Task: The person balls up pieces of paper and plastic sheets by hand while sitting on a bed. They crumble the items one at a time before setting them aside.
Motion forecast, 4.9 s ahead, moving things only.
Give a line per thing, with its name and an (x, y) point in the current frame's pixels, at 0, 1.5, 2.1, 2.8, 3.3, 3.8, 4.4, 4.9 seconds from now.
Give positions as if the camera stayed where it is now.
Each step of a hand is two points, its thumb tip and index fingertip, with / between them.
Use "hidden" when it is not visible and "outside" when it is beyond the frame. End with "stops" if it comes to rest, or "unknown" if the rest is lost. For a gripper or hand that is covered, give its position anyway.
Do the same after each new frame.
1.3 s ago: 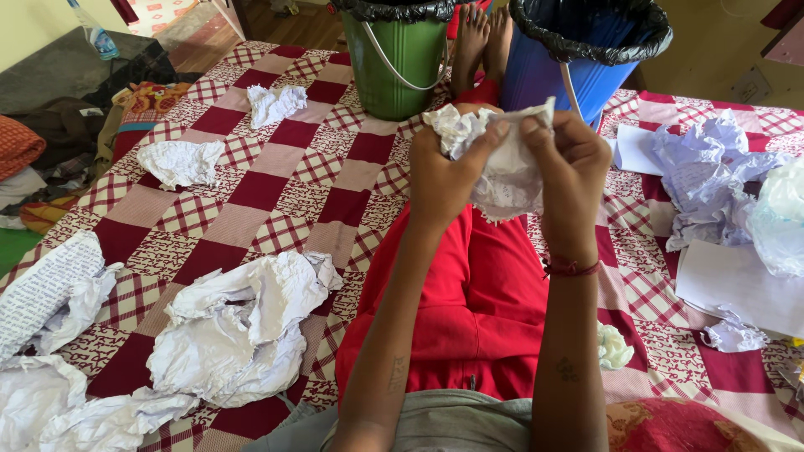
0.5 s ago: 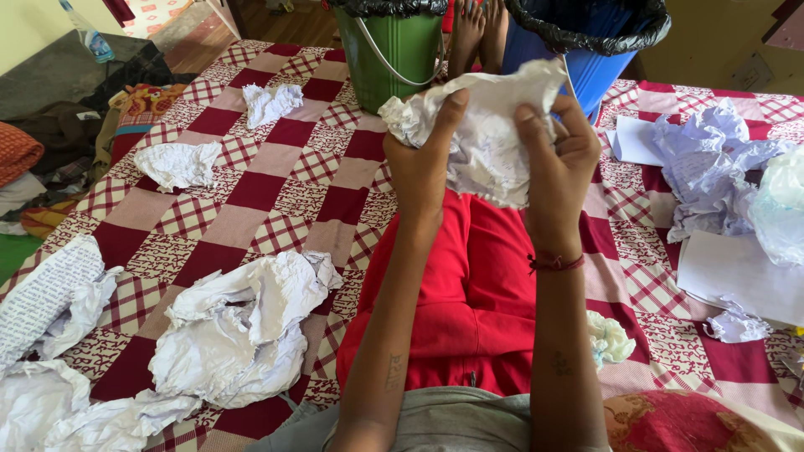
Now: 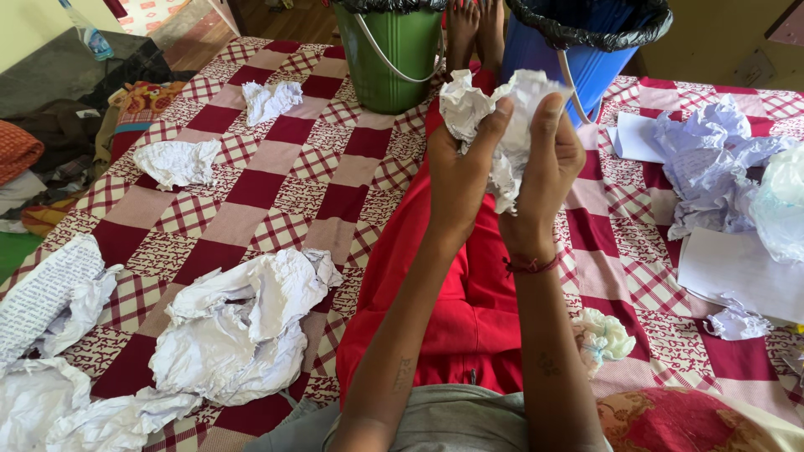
crumpled white paper sheet: (502, 126) (514, 92) (516, 106) (456, 92) (517, 92) (548, 95) (547, 93) (581, 93)
left hand: (503, 110)/(508, 120) (461, 104)/(459, 146) (503, 113)/(494, 112) (427, 106)/(418, 90) (463, 100)/(475, 112) (488, 118)/(483, 134) (515, 120)/(504, 114) (528, 124)/(510, 103)
right hand: (556, 108)/(521, 124) (565, 115)/(553, 100) (538, 136)/(520, 110) (506, 112)/(471, 96) (493, 132)/(500, 110) (534, 117)/(515, 104) (535, 122)/(512, 104) (550, 110)/(512, 96)

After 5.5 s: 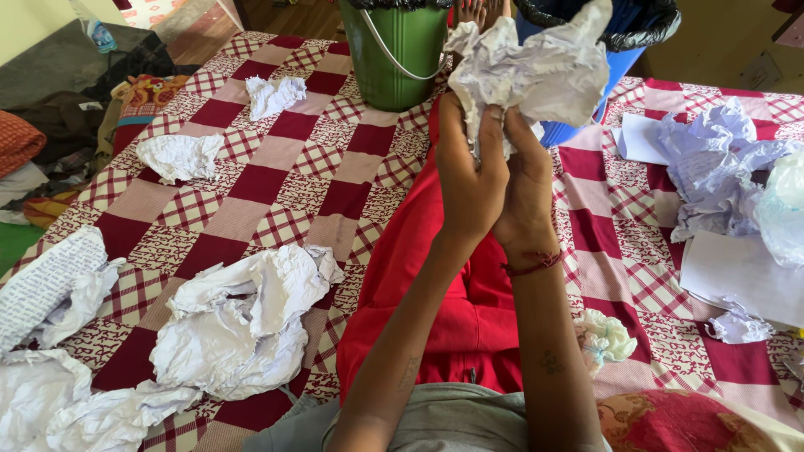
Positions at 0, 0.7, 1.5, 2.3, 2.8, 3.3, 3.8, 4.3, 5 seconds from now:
crumpled white paper sheet: (530, 75) (441, 90) (464, 100) (464, 95) (438, 93) (452, 82) (469, 91) (463, 83) (491, 79)
left hand: (494, 115)/(483, 93) (425, 99)/(416, 102) (458, 108)/(445, 100) (438, 102)/(441, 96) (419, 97)/(423, 85) (445, 98)/(457, 93) (462, 104)/(464, 90) (449, 116)/(435, 89) (492, 113)/(480, 87)
right hand: (519, 113)/(488, 94) (511, 136)/(502, 81) (494, 121)/(498, 93) (493, 123)/(509, 123) (464, 151)/(474, 92) (456, 164)/(482, 82) (484, 130)/(493, 103) (498, 127)/(507, 105) (516, 127)/(529, 104)

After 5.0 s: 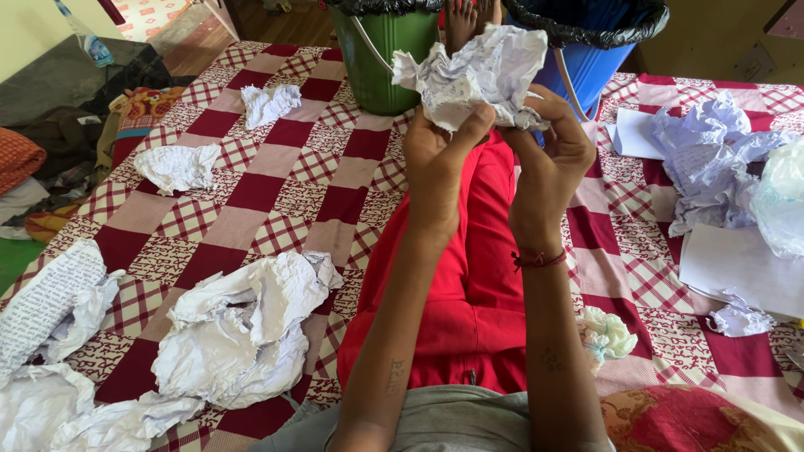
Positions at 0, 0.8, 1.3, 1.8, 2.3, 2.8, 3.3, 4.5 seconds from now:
crumpled white paper sheet: (477, 79) (472, 83) (511, 85) (505, 80) (500, 88) (499, 105) (452, 105) (482, 124)
left hand: (479, 113)/(467, 87) (475, 117)/(471, 99) (506, 118)/(503, 112) (500, 115)/(491, 101) (495, 117)/(488, 107) (494, 118)/(485, 101) (448, 112)/(436, 108) (464, 110)/(465, 103)
right hand: (505, 126)/(516, 102) (478, 125)/(500, 105) (524, 120)/(542, 123) (522, 123)/(537, 111) (520, 115)/(534, 78) (515, 119)/(515, 110) (451, 164)/(471, 88) (509, 138)/(513, 120)

